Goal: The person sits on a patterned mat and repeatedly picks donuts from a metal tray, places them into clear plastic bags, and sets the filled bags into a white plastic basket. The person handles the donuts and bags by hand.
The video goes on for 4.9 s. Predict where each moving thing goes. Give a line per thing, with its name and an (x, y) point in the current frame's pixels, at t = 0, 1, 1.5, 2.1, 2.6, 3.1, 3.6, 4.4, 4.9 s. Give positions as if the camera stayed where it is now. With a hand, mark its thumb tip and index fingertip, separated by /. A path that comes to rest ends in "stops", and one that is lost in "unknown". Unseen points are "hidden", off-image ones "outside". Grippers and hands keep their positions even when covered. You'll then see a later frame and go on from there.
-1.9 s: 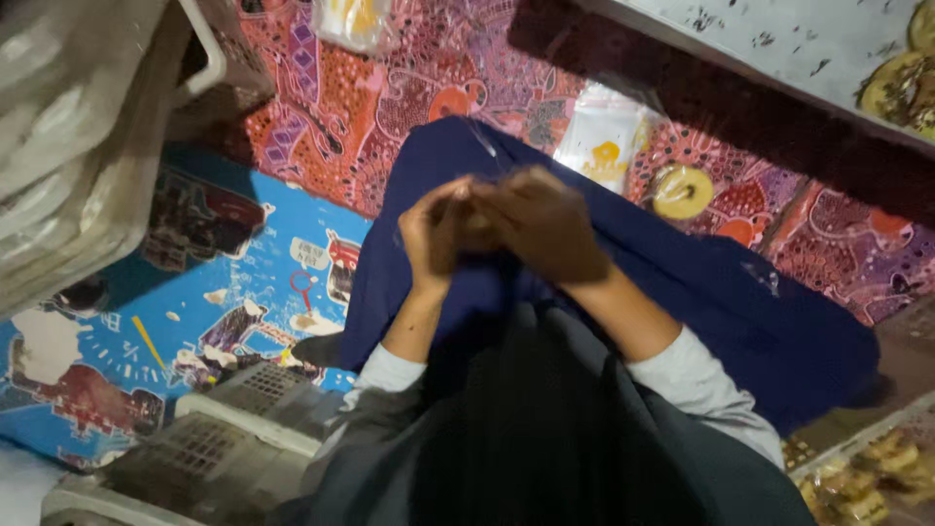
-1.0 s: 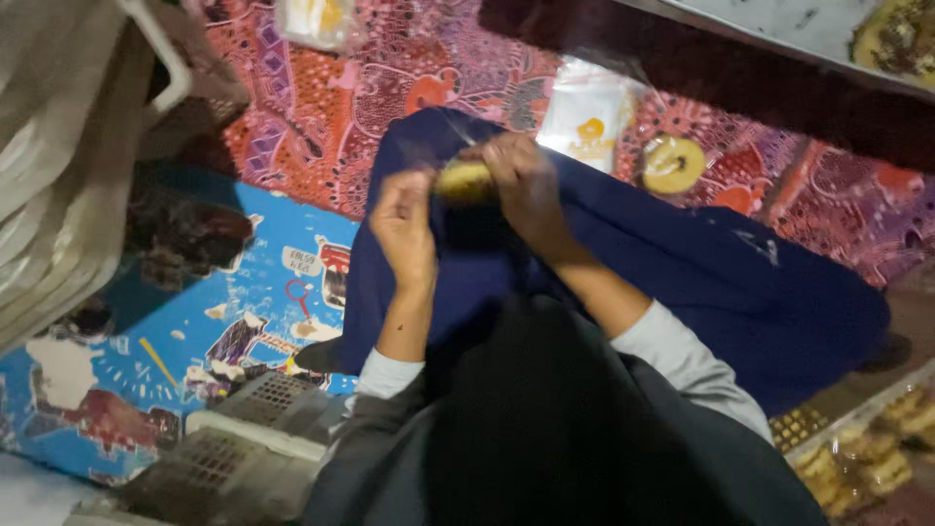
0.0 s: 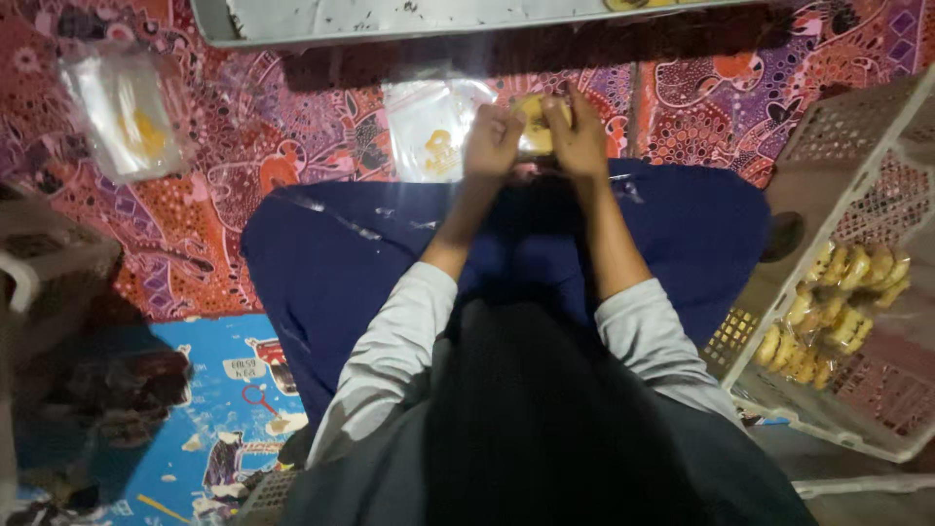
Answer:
bagged donut: (535, 123) (916, 228) (869, 291) hidden hidden hidden hidden hidden hidden
bagged donut: (544, 134) (878, 225) (829, 290) hidden hidden hidden hidden hidden hidden
chocolate sprinkle donut: hidden hidden hidden hidden hidden outside outside (222, 156) (232, 377)
clear plastic bag with yellow logo: hidden hidden (434, 132) (490, 105) (456, 172) (393, 85) (271, 48) (245, 115) (265, 333)
left hand: (523, 130)/(509, 123) (419, 118)/(408, 105) (417, 113)/(417, 107) (501, 154)/(517, 137) (382, 158)/(382, 139) (396, 125)/(304, 89) (201, 44)/(239, 31) (369, 200)/(295, 147) (243, 315)/(256, 302)
right hand: (550, 115)/(567, 92) (748, 200)/(754, 199) (903, 258)/(906, 276) (643, 141)/(677, 78) (480, 144)/(488, 143) (417, 139)/(404, 86) outside (315, 164)/(296, 63) (255, 317)/(253, 303)

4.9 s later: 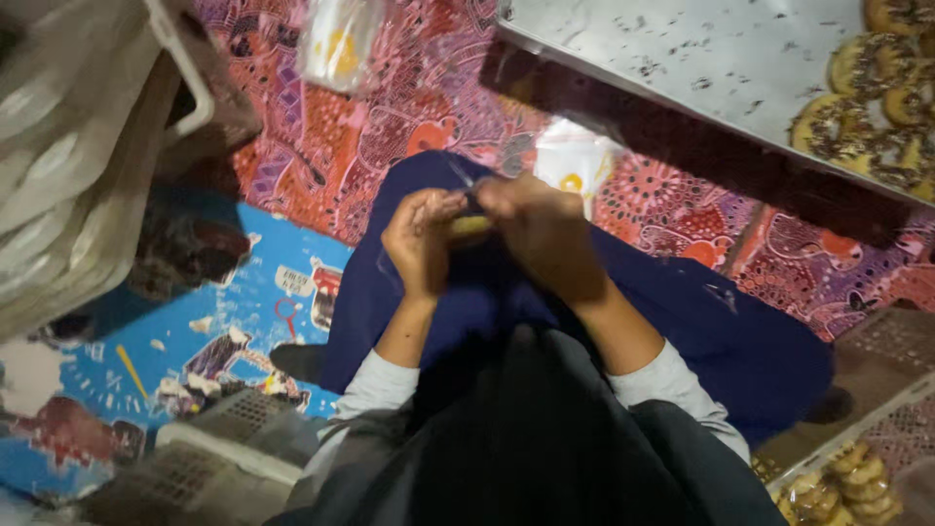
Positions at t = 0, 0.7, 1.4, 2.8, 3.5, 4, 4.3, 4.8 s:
chocolate sprinkle donut: (467, 225) (463, 216) (471, 216) (672, 218) stops
clear plastic bag with yellow logo: (467, 216) (470, 207) (471, 207) (672, 218) stops
chocolate sprinkle donut: (897, 13) (897, 13) (897, 13) (897, 13) (897, 13) (897, 13) outside (594, 114)
clear plastic bag with yellow logo: hidden hidden hidden (607, 143) (604, 150) (660, 124) (559, 92) (549, 65)
left hand: (433, 198)/(443, 194) (442, 198)/(452, 191) (439, 217)/(406, 194) (597, 161)/(608, 152) (567, 133)/(569, 113) (584, 136)/(582, 107) (507, 71)/(528, 86) (482, 58)/(512, 52)
right hand: (482, 197)/(481, 186) (495, 171)/(493, 143) (481, 224)/(476, 204) (631, 154)/(637, 148) (612, 151)/(616, 140) (618, 189)/(615, 167) (850, 12)/outside (607, 138)/(620, 91)

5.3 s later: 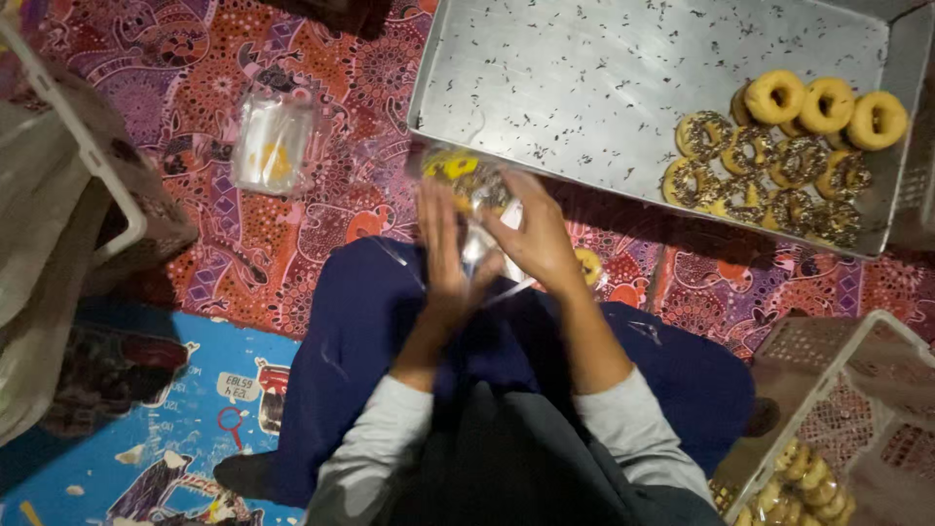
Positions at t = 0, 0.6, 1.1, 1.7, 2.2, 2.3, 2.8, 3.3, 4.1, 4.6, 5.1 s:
chocolate sprinkle donut: (479, 188) (385, 325) (380, 314) (391, 341) (387, 299) (404, 285) (586, 262) (596, 260) stops
clear plastic bag with yellow logo: (465, 178) (400, 302) (394, 302) (393, 327) (388, 300) (405, 286) (586, 263) (596, 260) stops
chocolate sprinkle donut: (703, 134) (703, 134) (703, 134) (703, 134) (703, 134) (703, 134) (703, 134) (703, 134) (703, 134) (670, 116) (576, 173)
clear plastic bag with yellow logo: hidden hidden hidden hidden hidden hidden (496, 243) (473, 226) (579, 203) (545, 137) (539, 147)
left hand: (497, 254)/(446, 198) (365, 296)/(377, 288) (346, 295)/(352, 283) (355, 304)/(367, 307) (359, 308)/(366, 322) (382, 301)/(383, 308) (437, 158)/(426, 151) (454, 223)/(449, 218) (584, 166)/(568, 146) (514, 104)/(542, 103) (498, 132)/(523, 95)
right hand: (480, 211)/(501, 166) (387, 316)/(390, 309) (407, 287)/(410, 259) (407, 294)/(412, 302) (406, 292)/(417, 297) (430, 281)/(439, 269) (594, 249)/(619, 233) (471, 210)/(467, 202) (604, 223)/(599, 203) (652, 136)/(696, 116) (574, 201)/(597, 154)

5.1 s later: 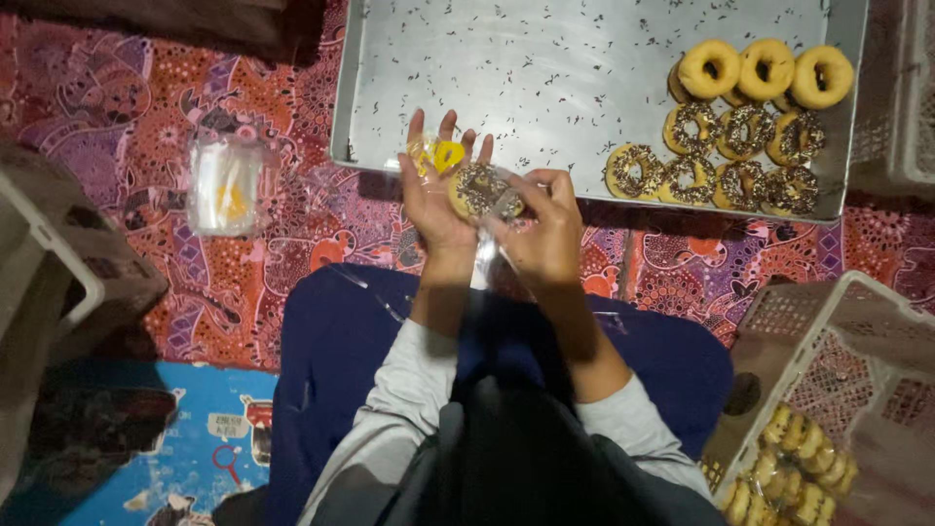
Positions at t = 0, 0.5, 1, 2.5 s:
chocolate sprinkle donut: (482, 191) (424, 244) (331, 382) (429, 308)
clear plastic bag with yellow logo: (450, 167) (416, 234) (341, 355) (430, 309)
left hand: (400, 161)/(422, 119) (452, 296)/(441, 263) (303, 359)/(317, 350) (403, 327)/(403, 327)
right hand: (485, 220)/(499, 169) (445, 269)/(444, 225) (323, 377)/(319, 369) (463, 308)/(461, 305)

